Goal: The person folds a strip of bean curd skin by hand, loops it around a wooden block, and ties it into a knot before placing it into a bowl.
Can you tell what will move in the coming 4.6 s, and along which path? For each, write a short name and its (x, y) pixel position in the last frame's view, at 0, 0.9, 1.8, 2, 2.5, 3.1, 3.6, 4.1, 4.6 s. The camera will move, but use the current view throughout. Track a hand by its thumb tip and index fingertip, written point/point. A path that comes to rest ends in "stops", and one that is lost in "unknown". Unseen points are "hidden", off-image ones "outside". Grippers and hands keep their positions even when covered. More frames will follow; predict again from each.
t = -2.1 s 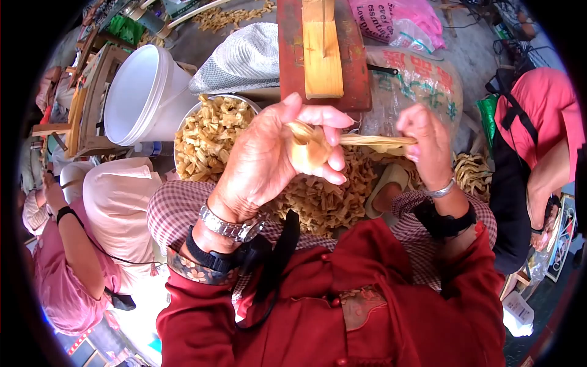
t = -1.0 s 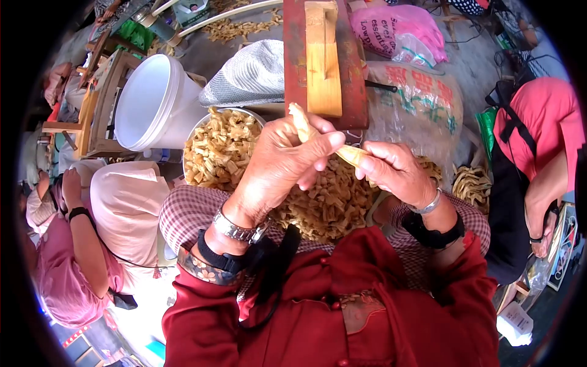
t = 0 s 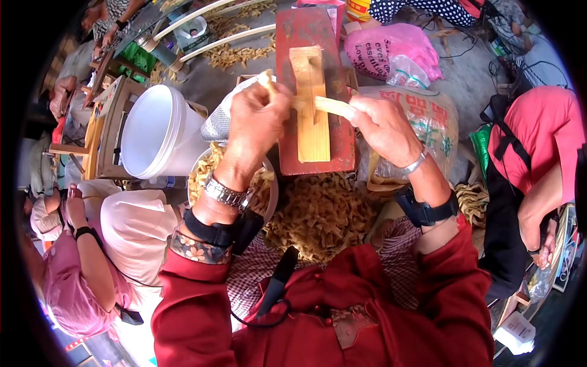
long strip of bean curd skin: (334, 107) (330, 182) (317, 208) (317, 199) (315, 207) (326, 200) (310, 190) (303, 146) (337, 114)
left hand: (286, 91)/(289, 97) (319, 205)/(320, 195) (301, 191)/(319, 176) (316, 194)/(325, 164) (308, 182)/(323, 164) (267, 164)/(316, 183) (303, 174)/(302, 177) (269, 125)/(272, 125) (276, 96)/(277, 107)
right hand: (350, 109)/(359, 117) (331, 186)/(336, 191) (328, 201)/(322, 176) (326, 207)/(318, 171) (319, 195)/(318, 182) (357, 186)/(360, 177) (330, 198)/(328, 190) (346, 155)/(353, 163) (351, 124)/(355, 130)

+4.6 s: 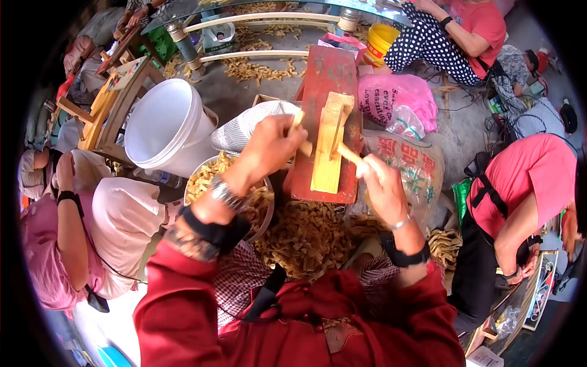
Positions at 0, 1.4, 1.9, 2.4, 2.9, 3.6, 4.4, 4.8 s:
long strip of bean curd skin: (351, 156) (331, 239) (319, 231) (319, 227) (325, 211) (333, 167) (340, 156) (350, 132)
left hand: (306, 130)/(303, 139) (329, 230)/(329, 220) (333, 239)/(340, 202) (314, 197)/(340, 215) (313, 195)/(314, 198) (305, 148)/(306, 153) (318, 141)/(310, 142) (331, 122)/(322, 123)
right hand: (362, 166)/(363, 172) (338, 225)/(331, 247) (336, 218)/(330, 222) (359, 207)/(345, 205) (334, 220)/(334, 218) (362, 178)/(365, 183) (362, 166)/(368, 172) (373, 143)/(378, 148)

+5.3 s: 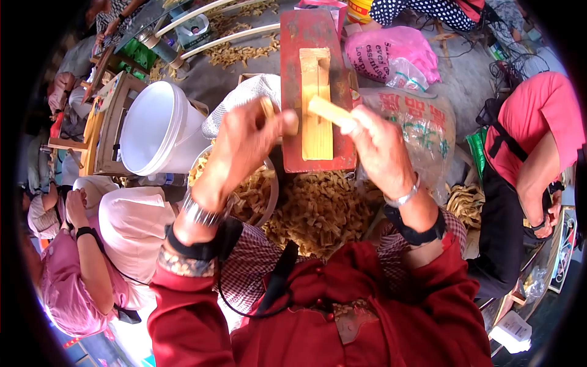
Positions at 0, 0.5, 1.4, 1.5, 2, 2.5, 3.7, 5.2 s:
long strip of bean curd skin: (330, 111) (357, 215) (326, 202) (318, 192) (309, 188) (305, 186) (307, 183) (294, 177)
left hand: (292, 117)/(278, 127) (335, 184)/(352, 213) (320, 192)/(323, 189) (322, 190)/(323, 186) (304, 179)/(309, 155) (329, 192)/(330, 158) (267, 148)/(314, 161) (291, 181)/(289, 178)
right hand: (345, 122)/(348, 125) (268, 303)/(276, 298) (322, 186)/(317, 184) (323, 185)/(322, 187) (318, 188)/(316, 178) (322, 183)/(323, 174) (339, 187)/(345, 184) (304, 192)/(309, 186)

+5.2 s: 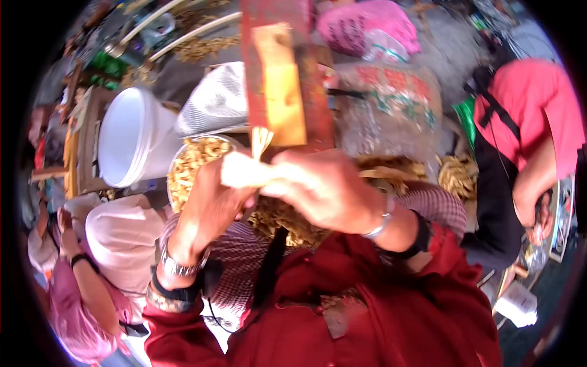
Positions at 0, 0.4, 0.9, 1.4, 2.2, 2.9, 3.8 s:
long strip of bean curd skin: (257, 172) (345, 232) (359, 185) (281, 217) (288, 192) (272, 200) (313, 96)
left hand: (259, 175)/(258, 171) (332, 232)/(335, 234) (271, 222)/(256, 207) (257, 216)/(247, 189) (234, 171)/(282, 180) (258, 187)/(263, 185) (248, 80)/(250, 86)
right hand: (269, 188)/(275, 180) (252, 336)/(258, 318) (285, 211)/(299, 208) (290, 225)/(296, 207) (323, 171)/(327, 177) (278, 212)/(274, 193) (330, 105)/(337, 110)

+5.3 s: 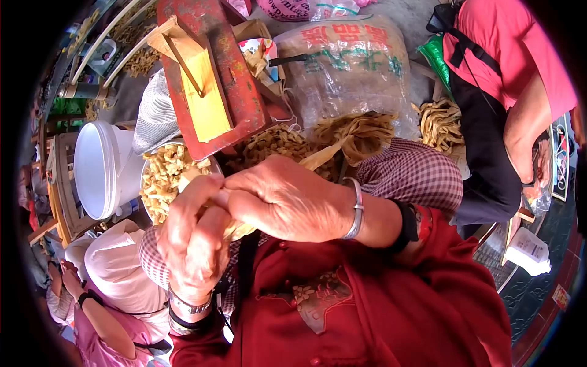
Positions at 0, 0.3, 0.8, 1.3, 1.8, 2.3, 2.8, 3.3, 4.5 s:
long strip of bean curd skin: (237, 225) (215, 204) (213, 201) (226, 197) (232, 176) (174, 173) (197, 73) (260, 189) (219, 223)
left hand: (225, 205)/(224, 206) (195, 201)/(200, 169) (222, 196)/(225, 163) (177, 178)/(229, 170) (206, 173)/(223, 171) (136, 168)/(140, 164) (161, 73)/(169, 81) (227, 220)/(228, 200) (196, 230)/(180, 208)
right hand: (226, 213)/(239, 208) (223, 197)/(228, 184) (227, 179)/(225, 164) (268, 142)/(268, 142) (252, 172)/(252, 163) (215, 168)/(235, 173) (226, 69)/(242, 66) (198, 281)/(205, 263) (217, 231)/(224, 211)

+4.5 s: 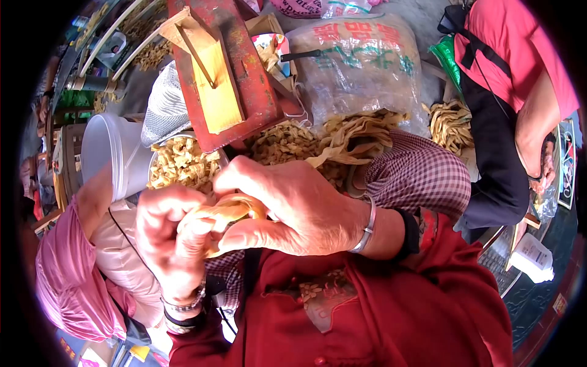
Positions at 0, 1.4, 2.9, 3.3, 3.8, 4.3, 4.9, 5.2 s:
long strip of bean curd skin: (227, 215) (210, 182) (171, 73) (215, 100) (279, 204) (193, 262) (229, 310) (242, 303)
left hand: (204, 221)/(189, 198) (151, 166)/(199, 162) (132, 81)/(140, 79) (163, 109)/(173, 120) (268, 182)/(297, 206) (202, 292)/(205, 271) (213, 317)/(204, 290) (270, 294)/(257, 264)
right hand: (225, 222)/(233, 203) (255, 174)/(260, 175) (210, 51)/(233, 52) (229, 102)/(245, 108) (226, 330)/(232, 318) (194, 280)/(208, 269) (235, 309)/(231, 292) (251, 289)/(253, 271)

